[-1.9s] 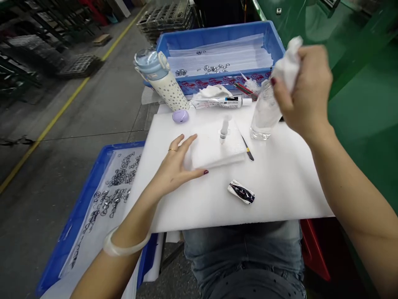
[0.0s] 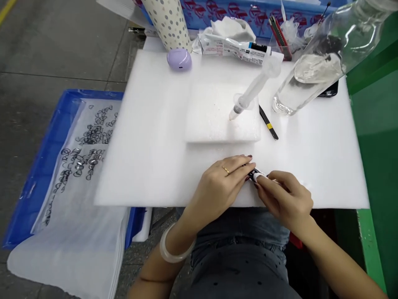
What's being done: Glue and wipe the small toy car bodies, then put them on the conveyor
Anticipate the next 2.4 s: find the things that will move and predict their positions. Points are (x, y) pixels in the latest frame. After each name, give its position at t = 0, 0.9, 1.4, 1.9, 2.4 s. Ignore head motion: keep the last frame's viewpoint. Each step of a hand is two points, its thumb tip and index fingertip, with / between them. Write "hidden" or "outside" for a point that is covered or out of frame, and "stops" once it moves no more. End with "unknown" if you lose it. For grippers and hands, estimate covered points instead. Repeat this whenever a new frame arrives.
white wiping cloth: (261, 177) (261, 178) (269, 174) (272, 178) (259, 180)
right hand: (261, 182)/(259, 179) (262, 185)/(260, 182) (274, 178)/(272, 174) (275, 183)/(271, 179) (264, 186)/(260, 183)

